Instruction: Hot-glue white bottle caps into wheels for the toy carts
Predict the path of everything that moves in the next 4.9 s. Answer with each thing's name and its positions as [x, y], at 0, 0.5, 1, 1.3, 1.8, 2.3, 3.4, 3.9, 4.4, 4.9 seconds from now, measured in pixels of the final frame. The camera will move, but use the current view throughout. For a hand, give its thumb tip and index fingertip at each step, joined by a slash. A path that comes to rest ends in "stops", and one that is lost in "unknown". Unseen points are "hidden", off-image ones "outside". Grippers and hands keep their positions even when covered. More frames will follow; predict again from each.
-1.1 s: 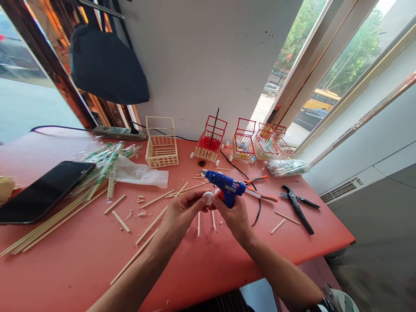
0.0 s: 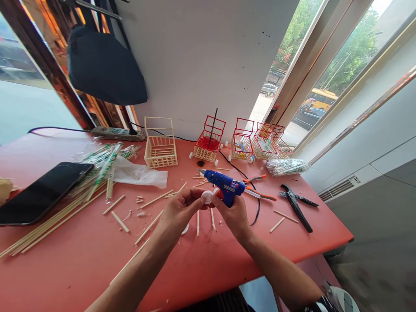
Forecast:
blue hot glue gun: [226, 184] [220, 187] [224, 186] [220, 190] [220, 190] [218, 190] [226, 183] [237, 180] [225, 188] [226, 190]
white bottle cap: [207, 197] [204, 200] [206, 199] [204, 199] [204, 200] [203, 200] [206, 199] [193, 185] [186, 180] [181, 182]
left hand: [212, 195]/[208, 194] [211, 198]/[207, 199] [211, 197]/[209, 197] [210, 196]/[206, 201] [213, 196]/[208, 199] [209, 197]/[206, 199] [212, 202]/[210, 194] [192, 184]/[197, 182] [183, 180]/[187, 177] [189, 185]/[186, 176]
right hand: [210, 195]/[213, 199] [206, 199]/[210, 204] [210, 198]/[212, 203] [207, 200]/[210, 204] [205, 199]/[210, 204] [204, 199]/[207, 204] [210, 194]/[214, 202] [226, 188]/[221, 195] [219, 198]/[214, 205] [219, 198]/[217, 206]

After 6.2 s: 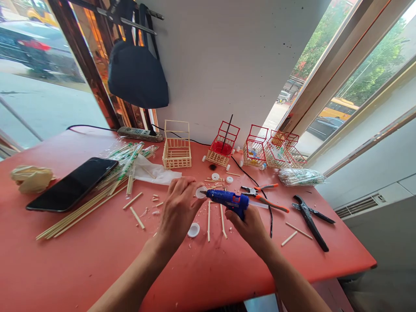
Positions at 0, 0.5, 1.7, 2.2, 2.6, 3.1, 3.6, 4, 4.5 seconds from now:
right hand: [224, 208]/[224, 214] [223, 208]/[224, 213] [225, 208]/[223, 209] [225, 209]/[222, 205] [225, 210]/[223, 210] stops

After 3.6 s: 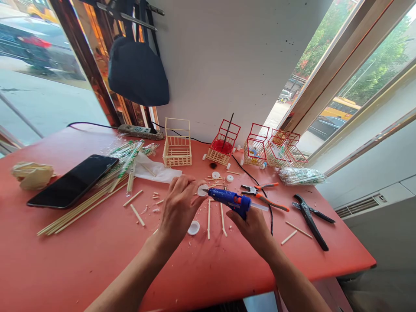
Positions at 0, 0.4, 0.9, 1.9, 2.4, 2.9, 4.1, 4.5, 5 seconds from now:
right hand: [226, 207]/[226, 209] [225, 207]/[225, 208] [224, 208]/[225, 208] [224, 208]/[225, 209] [226, 207]/[226, 210] [225, 206]/[226, 209] [227, 207]/[232, 214] [232, 207]/[233, 218] [232, 208]/[235, 220]

